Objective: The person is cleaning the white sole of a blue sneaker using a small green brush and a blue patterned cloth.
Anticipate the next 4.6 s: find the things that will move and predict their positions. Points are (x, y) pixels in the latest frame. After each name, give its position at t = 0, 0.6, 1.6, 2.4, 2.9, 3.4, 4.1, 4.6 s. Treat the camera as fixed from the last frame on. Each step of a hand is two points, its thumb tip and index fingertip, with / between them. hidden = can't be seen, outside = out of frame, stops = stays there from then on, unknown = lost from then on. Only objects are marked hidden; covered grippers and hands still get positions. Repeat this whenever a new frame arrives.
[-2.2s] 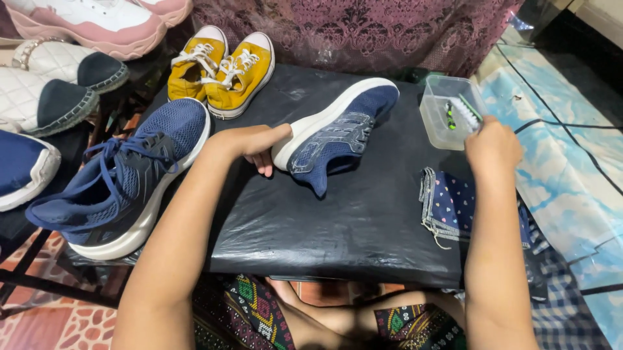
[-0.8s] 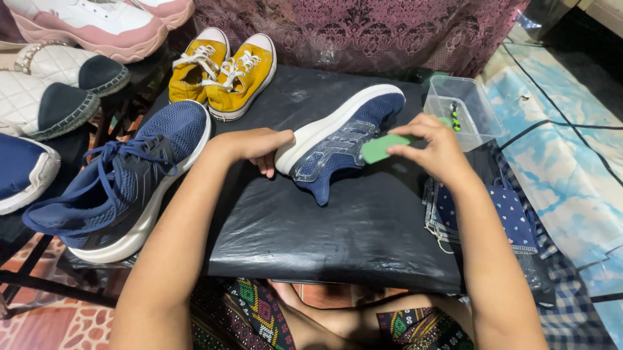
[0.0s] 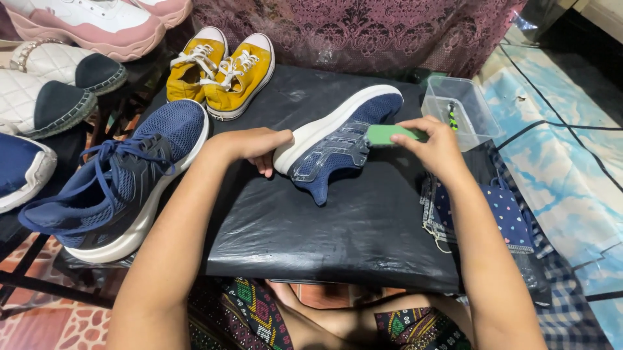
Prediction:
small green brush: (395, 135) (398, 132) (407, 128) (392, 140) (384, 148) (386, 147) (391, 148) (382, 148)
right hand: (392, 141)/(396, 128) (397, 134)/(401, 121) (406, 132)/(414, 121) (390, 143)/(391, 130) (381, 151)/(380, 138) (384, 150)/(385, 135) (388, 152)/(391, 136) (379, 152)/(381, 136)

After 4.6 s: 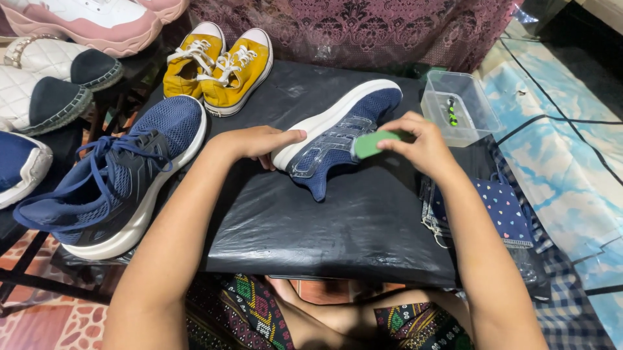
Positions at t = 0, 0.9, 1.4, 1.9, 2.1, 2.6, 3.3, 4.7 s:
small green brush: (382, 142) (387, 134) (377, 136) (375, 138) (393, 130) (395, 130) (371, 124) (376, 147)
right hand: (379, 147)/(381, 130) (381, 135)/(385, 122) (372, 136)/(376, 123) (369, 140)/(372, 126) (393, 132)/(396, 121) (398, 131)/(402, 124) (371, 126)/(376, 118) (372, 147)/(375, 135)

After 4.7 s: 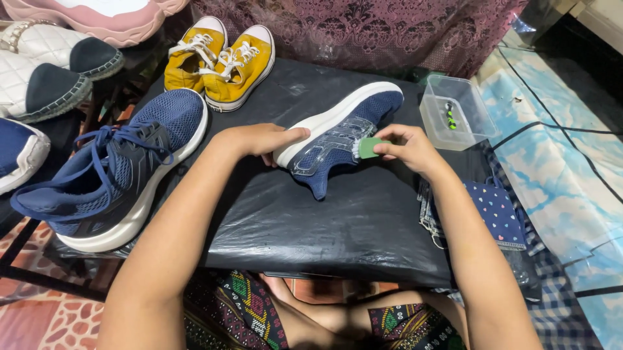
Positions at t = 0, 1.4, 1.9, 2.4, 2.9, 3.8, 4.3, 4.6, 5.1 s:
small green brush: (375, 148) (368, 151) (370, 150) (373, 146) (376, 144) (361, 138) (352, 147) (384, 126) (390, 126)
right hand: (370, 148)/(374, 136) (362, 153)/(365, 138) (369, 152)/(373, 142) (373, 147)/(378, 141) (377, 145)/(382, 142) (364, 141)/(369, 137) (352, 148)/(363, 138) (388, 128)/(398, 129) (395, 126)/(401, 131)

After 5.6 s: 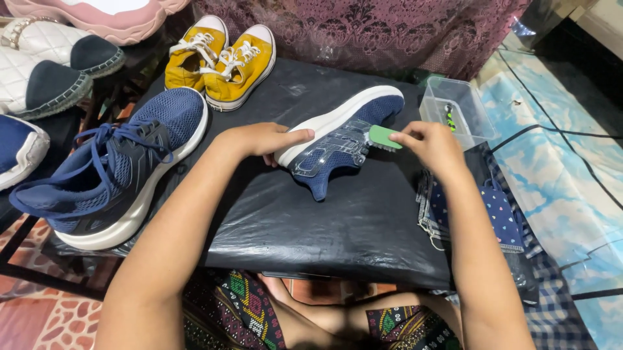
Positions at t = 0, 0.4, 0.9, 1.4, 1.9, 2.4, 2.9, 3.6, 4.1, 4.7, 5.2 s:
small green brush: (388, 138) (383, 129) (371, 123) (365, 122) (371, 140) (365, 143) (354, 147) (325, 159) (481, 106) (481, 134) (481, 134)
blue heart-patterned cloth: (489, 214) (489, 214) (489, 214) (489, 214) (489, 214) (489, 214) (489, 214) (489, 214) (489, 214) (480, 211) (408, 164)
right hand: (391, 137)/(398, 140) (384, 126)/(392, 133) (375, 116)/(388, 127) (368, 115)/(380, 127) (372, 132)/(377, 138) (367, 132)/(375, 135) (354, 141)/(371, 139) (332, 153)/(351, 158) (497, 104)/(498, 123) (407, 196)/(443, 181) (425, 183)/(433, 163)

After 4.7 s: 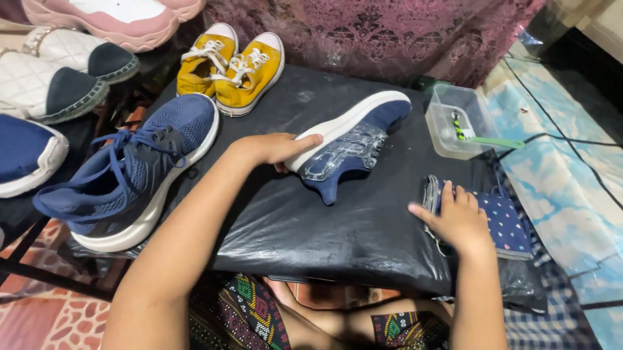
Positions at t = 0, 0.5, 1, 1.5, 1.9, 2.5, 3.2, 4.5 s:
unlaced blue sneaker with white sole: (347, 140) (346, 140) (352, 127) (348, 133) (352, 134) (354, 127) (351, 136) (348, 143)
blue heart-patterned cloth: (488, 220) (422, 176) (355, 173) (340, 165) (370, 188) (388, 172) (392, 163) (389, 150)
left hand: (323, 137)/(300, 151) (321, 129)/(302, 153) (324, 132)/(306, 154) (320, 127)/(300, 143) (326, 131)/(312, 137) (333, 143)/(315, 142) (331, 141)/(316, 128) (332, 147)/(326, 134)
right hand: (412, 201)/(448, 187) (431, 189)/(439, 169) (316, 190)/(309, 176) (356, 168)/(358, 147) (309, 191)/(310, 178) (327, 174)/(330, 157) (363, 153)/(359, 138) (363, 167)/(355, 153)

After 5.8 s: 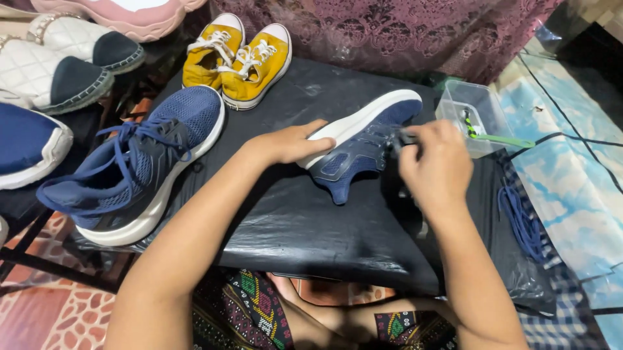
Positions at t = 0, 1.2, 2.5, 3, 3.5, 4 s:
blue heart-patterned cloth: (401, 156) (409, 177) (392, 191) (407, 190) (411, 181) (404, 177)
right hand: (414, 149)/(407, 135) (365, 153)/(360, 145) (385, 153)/(380, 144) (378, 176)/(372, 166) (366, 171)/(361, 163) (355, 159)/(348, 154)

